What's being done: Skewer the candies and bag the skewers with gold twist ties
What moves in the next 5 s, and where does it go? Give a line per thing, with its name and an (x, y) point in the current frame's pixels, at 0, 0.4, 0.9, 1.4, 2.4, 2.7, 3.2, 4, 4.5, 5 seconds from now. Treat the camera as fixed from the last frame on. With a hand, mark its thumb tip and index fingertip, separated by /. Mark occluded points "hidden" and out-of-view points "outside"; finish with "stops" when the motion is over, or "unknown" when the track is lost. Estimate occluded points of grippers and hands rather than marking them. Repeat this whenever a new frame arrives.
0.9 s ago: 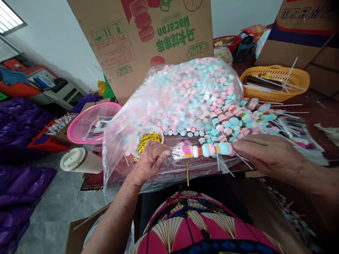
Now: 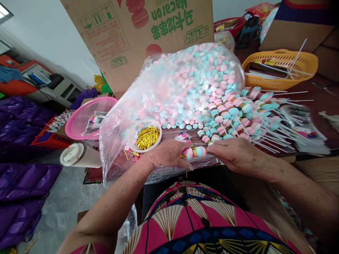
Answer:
pastel candy skewer: (191, 152) (183, 138) (171, 142) (168, 143) (168, 143) (168, 143) (171, 143) (173, 143) (170, 139) (171, 143)
clear printed candy wrapper: (185, 152) (167, 123) (164, 137) (152, 134) (154, 135) (156, 137) (161, 138) (162, 131) (152, 129) (160, 139)
left hand: (195, 167)/(191, 152) (155, 128)/(151, 116) (149, 123)/(166, 134) (142, 117)/(149, 121) (139, 121)/(143, 124) (139, 127)/(148, 127) (149, 129)/(159, 129) (166, 124)/(173, 126) (147, 114)/(154, 119) (148, 124)/(159, 127)
right hand: (215, 153)/(211, 158) (195, 151)/(198, 158) (186, 155)/(181, 157) (186, 153)/(185, 159) (185, 154)/(184, 159) (184, 153)/(180, 155) (188, 151)/(184, 151) (177, 150)/(184, 160) (181, 149)/(185, 158) (190, 150)/(186, 152)

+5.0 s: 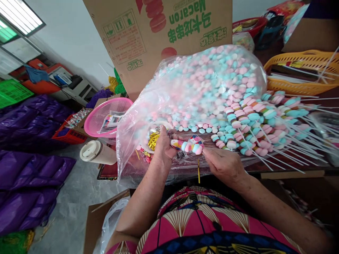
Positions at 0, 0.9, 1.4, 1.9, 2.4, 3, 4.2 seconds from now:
pastel candy skewer: (185, 146) (192, 142) (187, 147) (185, 145) (186, 144) (184, 150) (187, 145)
clear printed candy wrapper: (174, 142) (187, 136) (180, 141) (180, 139) (175, 139) (176, 145) (179, 137)
left hand: (162, 126)/(174, 130) (179, 133)/(186, 133) (181, 127)/(186, 132) (172, 122)/(181, 120) (168, 129)/(178, 128) (173, 130)/(180, 132) (176, 127)/(181, 128)
right hand: (206, 155)/(200, 156) (197, 150)/(204, 161) (193, 155)/(197, 164) (195, 155)/(196, 163) (203, 155)/(200, 160) (201, 159)/(199, 164) (196, 154)/(201, 164)

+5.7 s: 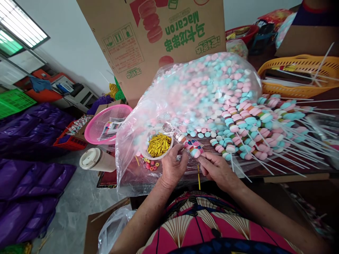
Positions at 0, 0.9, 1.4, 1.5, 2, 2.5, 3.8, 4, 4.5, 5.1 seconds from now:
pastel candy skewer: (189, 145) (188, 148) (183, 149) (181, 149) (181, 149) (188, 142) (181, 158) (172, 166) (171, 182) (169, 178)
clear printed candy wrapper: (182, 140) (186, 146) (177, 143) (175, 144) (177, 146) (186, 141) (180, 159) (170, 179) (170, 184) (168, 181)
left hand: (186, 152)/(185, 147) (198, 168)/(198, 171) (178, 129)/(179, 130) (176, 127)/(176, 134) (165, 135)/(177, 136) (192, 151)/(196, 153) (186, 161)/(188, 164) (180, 160)/(180, 167) (181, 166)/(180, 172) (182, 181)/(185, 178)
right hand: (198, 156)/(203, 169) (201, 159)/(198, 164) (193, 164)/(197, 176) (193, 167)/(202, 182) (194, 164)/(194, 172) (195, 156)/(202, 168) (184, 152)/(189, 156) (199, 131)/(204, 138) (183, 145)/(182, 148) (183, 181)/(190, 187)

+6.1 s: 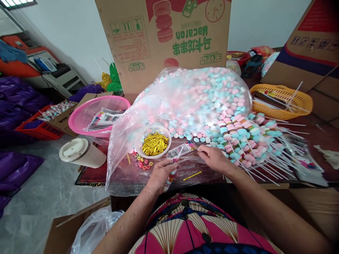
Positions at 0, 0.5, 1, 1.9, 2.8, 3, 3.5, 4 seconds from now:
pastel candy skewer: (172, 173) (175, 170) (176, 178) (176, 176) (181, 169) (183, 171) (218, 164) hidden
clear printed candy wrapper: (171, 176) (174, 175) (176, 181) (175, 179) (179, 174) (181, 175) (216, 164) hidden
gold twist tie: (194, 148) (189, 165) (180, 161) (179, 159) (187, 154) hidden hidden hidden
clear printed candy wrapper: (180, 150) (180, 150) (180, 150) (180, 150) (180, 150) (180, 150) (180, 150) (194, 149)
left hand: (181, 164)/(180, 167) (180, 159)/(179, 157) (181, 165)/(182, 171) (180, 159)/(175, 151) (185, 150)/(186, 145) (192, 160)/(190, 170) (215, 163)/(213, 157) (187, 149)/(187, 150)
right hand: (200, 152)/(200, 157) (189, 159)/(184, 158) (182, 163)/(171, 150) (183, 162)/(184, 170) (182, 155)/(187, 160) (187, 161)/(191, 166) unknown

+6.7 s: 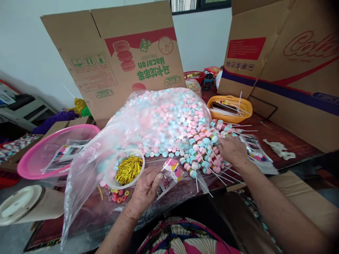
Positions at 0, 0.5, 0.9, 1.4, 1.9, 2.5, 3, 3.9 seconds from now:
clear printed candy wrapper: (168, 176) (163, 182) (162, 186) (164, 184) (165, 182) (171, 180) (176, 185) (126, 172)
pastel candy skewer: hidden (190, 165) (195, 164) (204, 158) (191, 179) (185, 181) (182, 185) (146, 180)
left hand: (161, 179)/(167, 174) (156, 181)/(163, 174) (157, 182)/(161, 179) (156, 181)/(161, 179) (159, 182)/(162, 186) (163, 175)/(174, 167) (183, 195)/(178, 182) (135, 155)/(143, 165)
right hand: (219, 143)/(219, 145) (216, 167)/(208, 165) (219, 168)/(213, 166) (227, 170)/(218, 166) (222, 180)/(210, 179) (207, 186)/(201, 190) (197, 189)/(194, 195) (160, 203)/(163, 217)

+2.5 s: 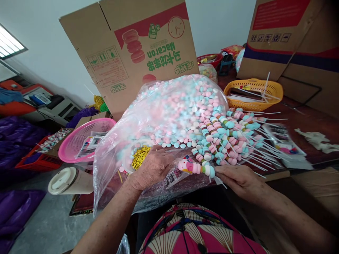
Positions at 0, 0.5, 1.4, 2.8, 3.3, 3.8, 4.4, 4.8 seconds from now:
clear printed candy wrapper: (181, 164) (188, 170) (146, 153) (152, 161) (152, 163) (161, 163) (166, 156) (159, 161)
pastel candy skewer: (197, 168) (194, 172) (158, 165) (155, 164) (156, 165) (161, 164) (166, 155) (159, 160)
left hand: (174, 161)/(185, 154) (195, 181)/(189, 169) (148, 143)/(155, 151) (148, 148)/(158, 153) (142, 145)/(148, 154) (152, 151)/(163, 158) (176, 166)/(175, 167) (176, 174)/(176, 179)
right hand: (220, 174)/(214, 178) (209, 176)/(206, 182) (172, 186)/(175, 198) (170, 180)/(177, 191) (180, 183)/(179, 184) (173, 179)/(181, 188) (179, 171)/(179, 178) (181, 172)/(181, 179)

